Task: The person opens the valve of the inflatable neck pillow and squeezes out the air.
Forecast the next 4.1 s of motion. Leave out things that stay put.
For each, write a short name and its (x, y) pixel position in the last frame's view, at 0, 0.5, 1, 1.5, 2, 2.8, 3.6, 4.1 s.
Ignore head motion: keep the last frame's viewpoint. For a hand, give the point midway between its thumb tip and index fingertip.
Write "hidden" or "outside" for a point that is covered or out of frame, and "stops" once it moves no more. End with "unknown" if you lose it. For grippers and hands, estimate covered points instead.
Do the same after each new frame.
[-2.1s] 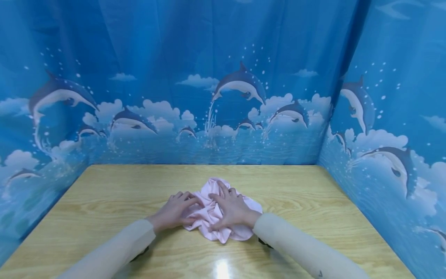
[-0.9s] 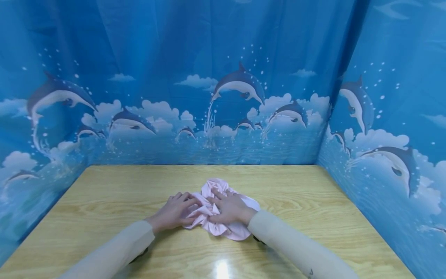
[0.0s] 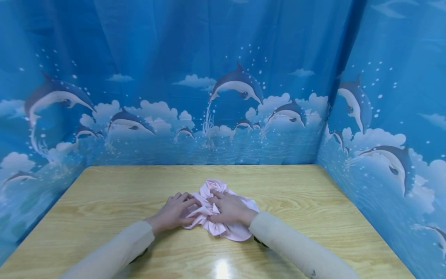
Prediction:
right hand: (206, 208) (211, 205) (224, 206) (220, 212) (220, 208) (208, 209) stops

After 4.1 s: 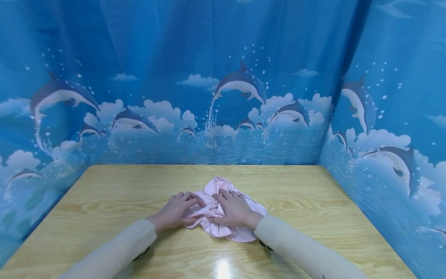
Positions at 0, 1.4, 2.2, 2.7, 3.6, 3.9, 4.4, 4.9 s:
left hand: (201, 215) (199, 214) (187, 213) (182, 210) (188, 218) (184, 217) (186, 218) (191, 220)
right hand: (211, 207) (226, 213) (235, 214) (236, 213) (237, 213) (239, 215) (238, 209) (238, 195)

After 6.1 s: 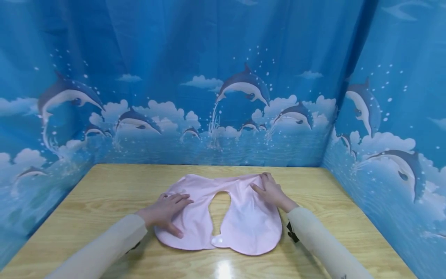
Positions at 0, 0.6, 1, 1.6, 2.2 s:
right hand: (256, 179) (242, 191) (236, 199) (237, 206) (238, 217)

